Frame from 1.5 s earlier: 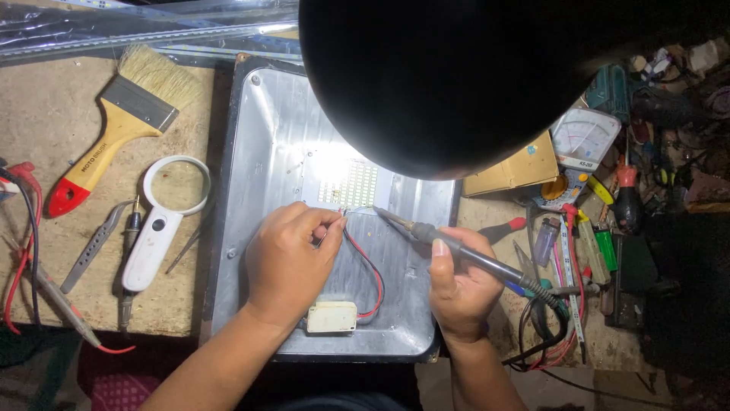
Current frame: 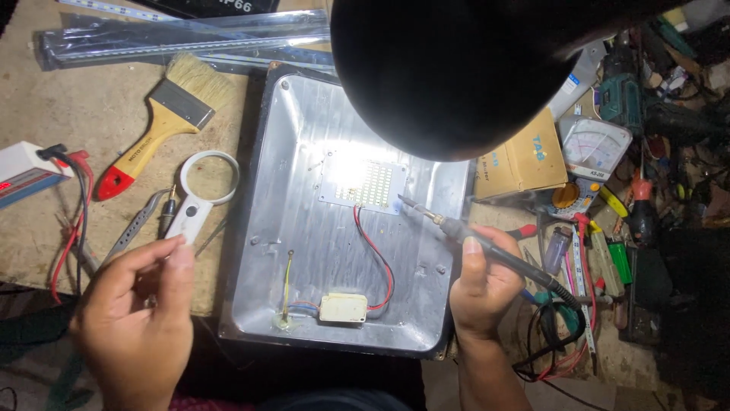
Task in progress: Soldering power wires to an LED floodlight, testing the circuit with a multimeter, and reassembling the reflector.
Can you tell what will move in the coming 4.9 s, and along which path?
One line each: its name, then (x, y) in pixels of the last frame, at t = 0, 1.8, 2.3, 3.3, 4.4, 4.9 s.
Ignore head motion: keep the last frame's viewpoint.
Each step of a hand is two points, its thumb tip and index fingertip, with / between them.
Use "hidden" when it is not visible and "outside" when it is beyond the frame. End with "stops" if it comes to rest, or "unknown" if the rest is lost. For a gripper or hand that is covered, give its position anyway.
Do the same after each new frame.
black soldering iron: (479, 242) (715, 373) hidden hidden hidden hidden
red-lead test probe: (87, 261) (87, 261) (87, 261) (118, 302) (197, 287) (290, 169)
black-lead test probe: (167, 219) (167, 219) (167, 219) (156, 262) (439, 292) (384, 262)
right hand: (473, 244)/(472, 231) (714, 362)/(714, 359) (684, 325)/(671, 310) (177, 325)/(159, 309) (426, 308)/(423, 272) (379, 266)/(374, 238)

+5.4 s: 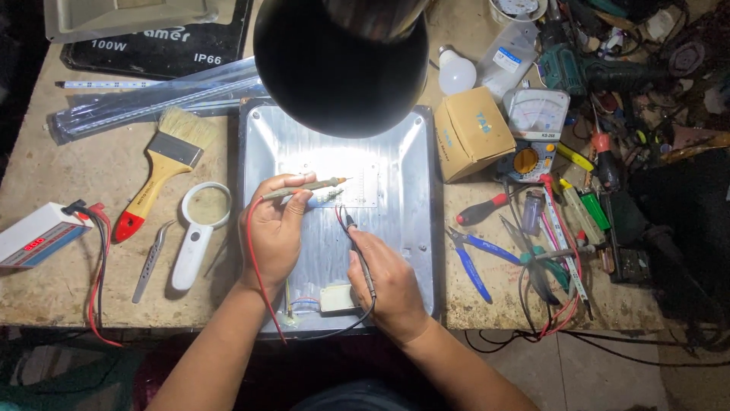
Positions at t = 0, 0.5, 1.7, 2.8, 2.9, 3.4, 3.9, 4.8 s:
red-lead test probe: (301, 188) (305, 194) (323, 204) (304, 207) (275, 223) (128, 294) (144, 242) (135, 269)
black-lead test probe: (360, 257) (360, 256) (361, 253) (363, 259) (361, 268) (184, 288) (172, 259) (177, 268)
left hand: (306, 188)/(303, 184) (312, 193)/(311, 187) (333, 206)/(334, 201) (317, 207)/(316, 200) (288, 225)/(285, 215) (131, 304)/(139, 282) (140, 270)/(151, 251) (228, 294)/(225, 292)
right hand: (352, 254)/(345, 232) (352, 253)/(345, 231) (354, 253)/(346, 231) (351, 255)/(346, 234) (349, 267)/(343, 247) (194, 285)/(190, 284) (186, 256)/(186, 249) (537, 284)/(545, 267)

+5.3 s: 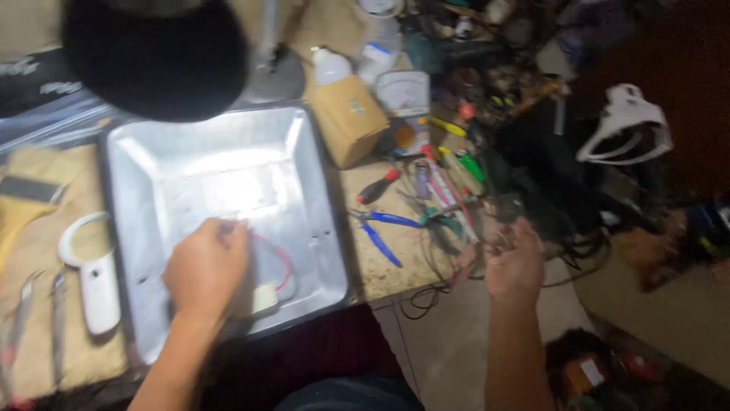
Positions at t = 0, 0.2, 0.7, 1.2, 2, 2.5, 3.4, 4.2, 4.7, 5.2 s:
black soldering iron: hidden hidden (554, 216) (568, 215) (316, 175) (314, 185) (304, 191) (302, 194) (302, 192) (339, 181)
red power wire: (281, 253) (282, 253) (279, 249) (279, 251) (272, 249) (273, 256) (262, 255) (261, 254) (259, 253) (275, 243)
left hand: (238, 226)/(234, 233) (231, 224)/(231, 233) (235, 225)/(233, 234) (233, 230)/(218, 226) (232, 228)/(211, 222) (233, 230)/(225, 220) (222, 225)/(208, 225) (221, 224)/(208, 224) (220, 224)/(206, 224) (246, 217)/(226, 215)
right hand: (523, 231)/(521, 222) (536, 227)/(538, 231) (554, 209)/(554, 200) (581, 265)/(592, 242) (306, 170)/(303, 172) (313, 176)/(310, 183) (292, 190)/(290, 188) (293, 193)/(292, 191) (301, 185)/(301, 185) (340, 177)/(338, 178)

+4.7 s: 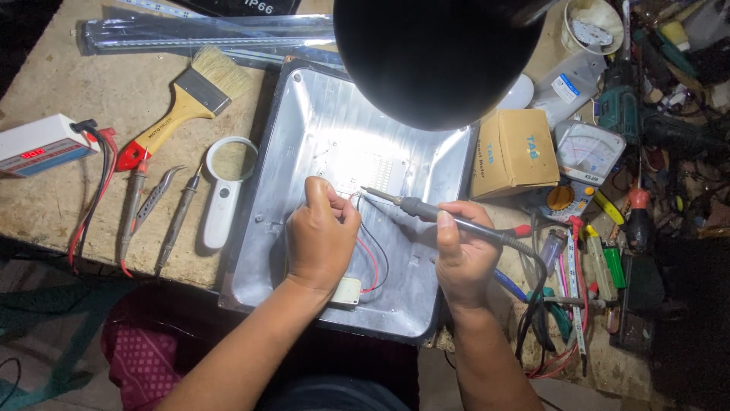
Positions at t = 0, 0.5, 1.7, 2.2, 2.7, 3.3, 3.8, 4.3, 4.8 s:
black soldering iron: (443, 217) (485, 224) (506, 261) (518, 253) (490, 236) (462, 241) (458, 243) (484, 242) (476, 247)
red power wire: (371, 255) (388, 255) (441, 269) (385, 270) (383, 265) (407, 249) (419, 241) (387, 270) (384, 261)
left hand: (342, 203)/(334, 200) (370, 209)/(357, 202) (436, 275)/(428, 270) (371, 219)/(362, 228) (376, 209)/(366, 215) (415, 241)/(416, 241) (411, 247)/(407, 247) (379, 222)/(377, 225) (377, 215)/(378, 214)
right hand: (448, 211)/(444, 208) (491, 223)/(483, 219) (455, 274)/(486, 262) (509, 267)/(493, 237) (486, 244)/(486, 222) (427, 247)/(445, 244) (431, 238)/(438, 239) (475, 242)/(484, 215) (465, 247)/(466, 232)

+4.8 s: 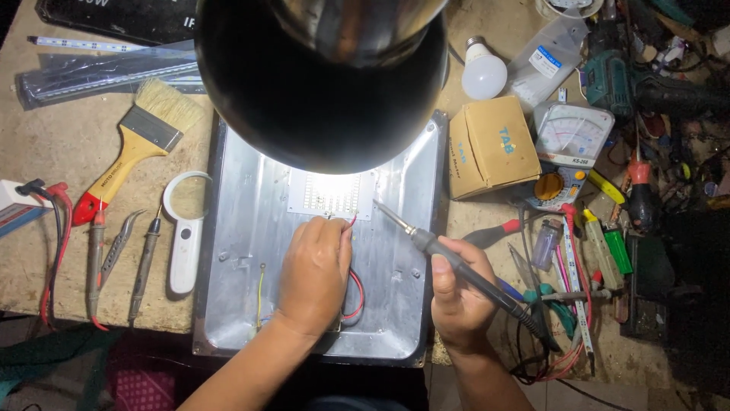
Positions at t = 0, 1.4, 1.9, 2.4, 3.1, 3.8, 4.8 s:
black soldering iron: (452, 259) (426, 258) stops
left hand: (346, 235)/(347, 232) (343, 233)/(344, 240) (343, 234)/(345, 237) (344, 233)/(345, 238) (342, 230)/(344, 242) (343, 231)/(344, 241) (339, 231)/(343, 248)
right hand: (438, 263)/(441, 243) (409, 256)/(413, 245) stops

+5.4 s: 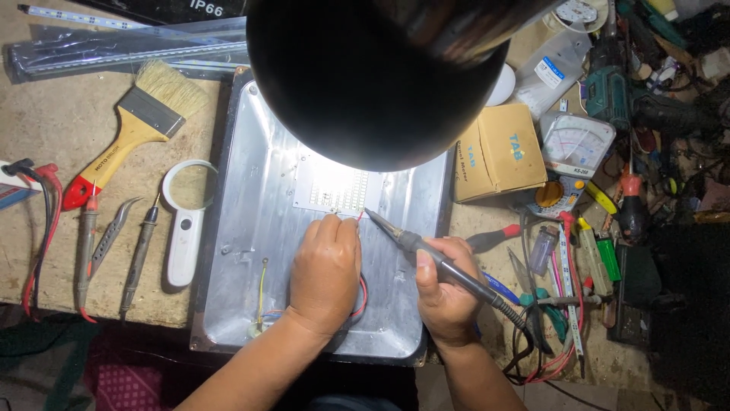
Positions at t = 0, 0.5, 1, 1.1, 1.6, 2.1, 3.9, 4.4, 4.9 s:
black soldering iron: (438, 258) (436, 258) (440, 259) (440, 259) (439, 259) (439, 258) (720, 397) hidden hidden
left hand: (347, 228)/(350, 245) (346, 229)/(350, 244) (348, 227)/(350, 244) (348, 227)/(350, 246) (351, 228)/(352, 238) (356, 227)/(348, 236) (173, 318)/(162, 311) (102, 378)/(93, 375) outside
right hand: (421, 256)/(423, 245) (419, 255)/(422, 243) (425, 258)/(425, 246) (423, 257)/(425, 245) (423, 256)/(425, 244) (425, 257)/(427, 245) (719, 376)/(712, 376) (721, 302)/(700, 275) (592, 338)/(609, 331)

